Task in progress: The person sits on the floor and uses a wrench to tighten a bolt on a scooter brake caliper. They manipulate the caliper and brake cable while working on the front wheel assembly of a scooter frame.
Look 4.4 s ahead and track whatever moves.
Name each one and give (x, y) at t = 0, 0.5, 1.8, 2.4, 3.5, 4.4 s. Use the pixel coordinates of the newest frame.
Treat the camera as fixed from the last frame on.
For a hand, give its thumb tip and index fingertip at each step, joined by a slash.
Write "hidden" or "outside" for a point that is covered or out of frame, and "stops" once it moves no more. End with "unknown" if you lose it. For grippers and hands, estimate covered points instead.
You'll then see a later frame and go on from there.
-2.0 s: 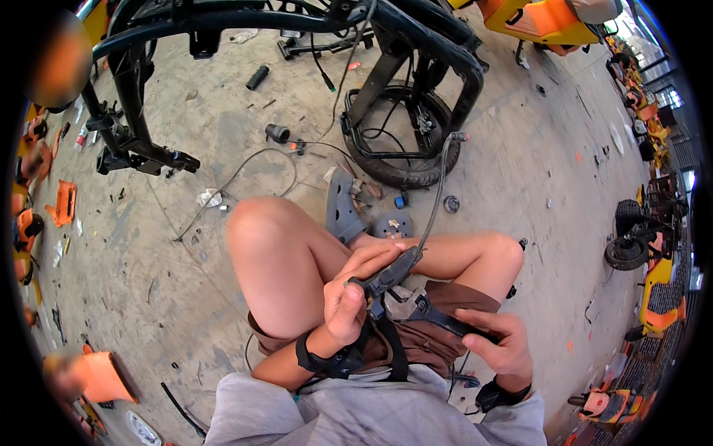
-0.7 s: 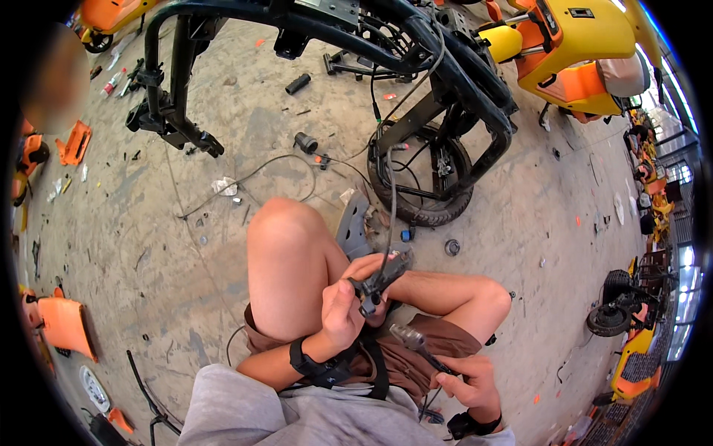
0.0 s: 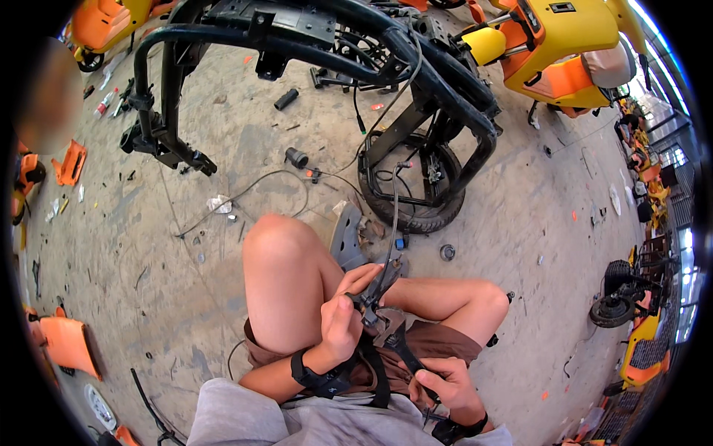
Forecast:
black adjustable wrench: (405, 355) (405, 354) (403, 356) (400, 354) (403, 348) (409, 337)
left hand: (339, 294)/(380, 269) (338, 302)/(376, 272) (337, 310)/(372, 277) (329, 302)/(368, 273) (334, 299)/(370, 270) (341, 291)/(376, 269)
right hand: (419, 372)/(401, 362) (417, 370)/(399, 362) (414, 378)/(399, 365) (415, 376)/(399, 364) (416, 367)/(397, 358) (421, 361)/(418, 341)

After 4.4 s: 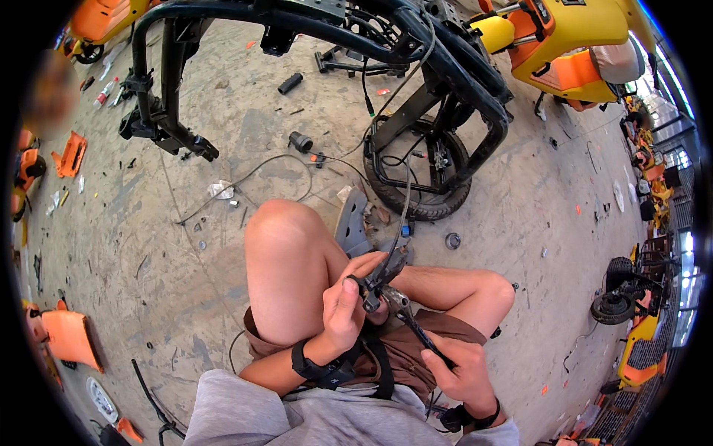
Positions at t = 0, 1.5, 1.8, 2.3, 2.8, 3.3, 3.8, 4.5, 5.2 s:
black adjustable wrench: (416, 328) (412, 341) (415, 346) (408, 347) (405, 346) (407, 343) (413, 329) (412, 337) (417, 348)
left hand: (347, 279)/(383, 257) (369, 308)/(384, 257) (373, 313)/(389, 261) (362, 306)/(375, 252) (364, 309)/(377, 256) (366, 312)/(376, 256) (369, 305)/(381, 259) (372, 314)/(384, 264) (364, 308)/(381, 256)
right hand: (427, 353)/(425, 332) (421, 361)/(407, 350) (429, 365)/(405, 358) (420, 366)/(399, 356) (412, 366)/(396, 354) (416, 362)/(394, 353) (425, 354)/(424, 331) (418, 359)/(424, 337) (424, 367)/(408, 350)

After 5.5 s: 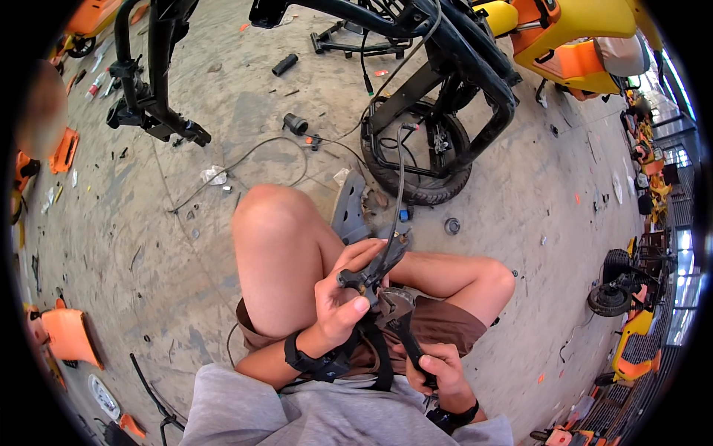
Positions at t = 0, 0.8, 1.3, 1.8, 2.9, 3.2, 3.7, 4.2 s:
black adjustable wrench: (409, 340) (408, 344) (409, 338) (409, 324) (415, 334) (437, 363) (493, 399) (627, 336)
black brake lever assembly with cable: (377, 268) (379, 273) (376, 270) (376, 264) (392, 207) (426, 209) (471, 223) (588, 254)
left hand: (363, 302)/(381, 246) (370, 310)/(380, 252) (368, 304)/(379, 248) (368, 295)/(379, 246) (356, 177)/(400, 206) (379, 155)/(430, 199) (449, 168)/(480, 218) (652, 155)/(595, 228)
right hand: (421, 358)/(395, 345) (424, 359)/(395, 352) (422, 355)/(400, 343) (417, 350)/(419, 328) (432, 361)/(415, 340) (445, 382)/(426, 364) (496, 419)/(476, 399) (625, 361)/(607, 326)

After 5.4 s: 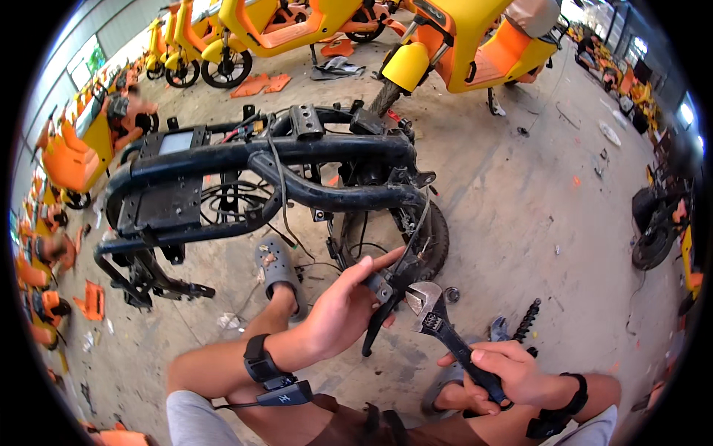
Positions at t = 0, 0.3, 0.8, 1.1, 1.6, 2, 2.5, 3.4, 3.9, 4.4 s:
black adjustable wrench: (452, 340) (435, 358) (435, 367) (440, 363) (431, 366) (427, 369) (429, 366) (424, 358) (424, 353) (434, 356)
black brake lever assembly with cable: (394, 283) (381, 277) (385, 289) (372, 307) (363, 300) (363, 300) (362, 302) (368, 298) (370, 302) (370, 307)
left hand: (367, 258)/(402, 253) (362, 263)/(397, 238) (371, 295)/(387, 229) (333, 268)/(391, 255) (301, 255)/(382, 250) (301, 260)/(382, 255) (304, 272)/(376, 255) (338, 257)/(384, 259) (344, 261)/(386, 267) (340, 263)/(386, 273)
right hand: (475, 352)/(441, 362) (461, 371)/(428, 376) (466, 381)/(429, 384) (470, 377)/(433, 382) (462, 378)/(425, 386) (456, 382)/(422, 385) (456, 374)/(421, 384) (449, 382)/(439, 377) (451, 383)/(441, 361) (468, 374)/(445, 361)

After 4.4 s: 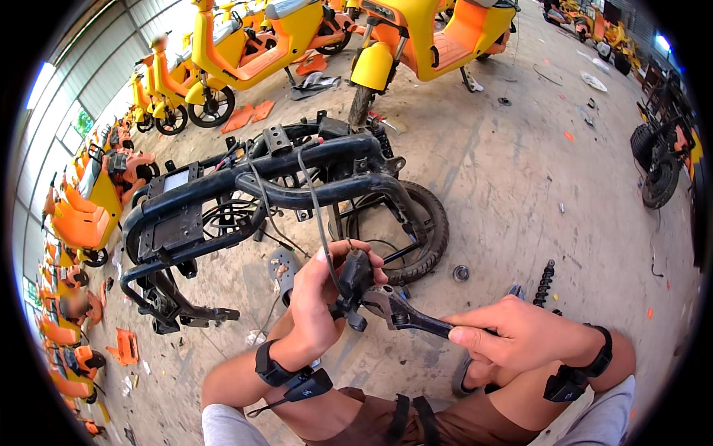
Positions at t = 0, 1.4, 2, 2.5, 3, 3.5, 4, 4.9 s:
black adjustable wrench: (423, 322) (427, 332) (427, 336) (422, 335) (408, 328) (408, 323) (443, 329) (421, 330)
black brake lever assembly with cable: (353, 282) (344, 286) (343, 284) (352, 287) (350, 286) (350, 289) (353, 301) (363, 294)
left hand: (317, 245)/(364, 251) (297, 267)/(349, 244) (303, 271)/(345, 243) (318, 266)/(359, 247) (323, 251)/(361, 256) (331, 245)/(368, 260) (323, 268)/(373, 265) (340, 250)/(377, 266)
right hand: (459, 335)/(438, 328) (455, 339)/(428, 340) (451, 343)/(427, 351) (445, 355)/(437, 340) (436, 350)/(430, 327) (439, 343)/(427, 317) (460, 341)/(442, 320) (477, 350)/(444, 329)

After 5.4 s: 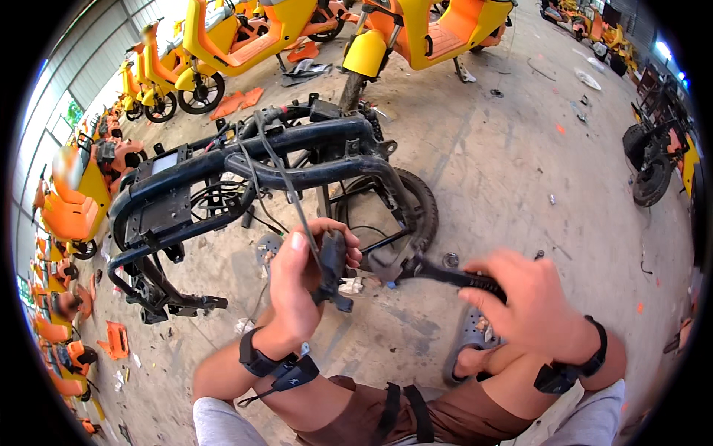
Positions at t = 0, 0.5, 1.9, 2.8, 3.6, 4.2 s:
black adjustable wrench: (443, 275) (593, 281) (532, 359) (534, 370) (548, 363) (547, 361)
black brake lever assembly with cable: (332, 265) (338, 265) (334, 282) stops
left hand: (289, 231)/(337, 227) (307, 219)/(354, 231) (311, 232)/(352, 251) stops
right hand: (468, 290)/(474, 271) (578, 314)/(573, 309) (518, 371)/(526, 361) (518, 382)/(521, 377) (528, 378)/(531, 372) (527, 377)/(529, 371)

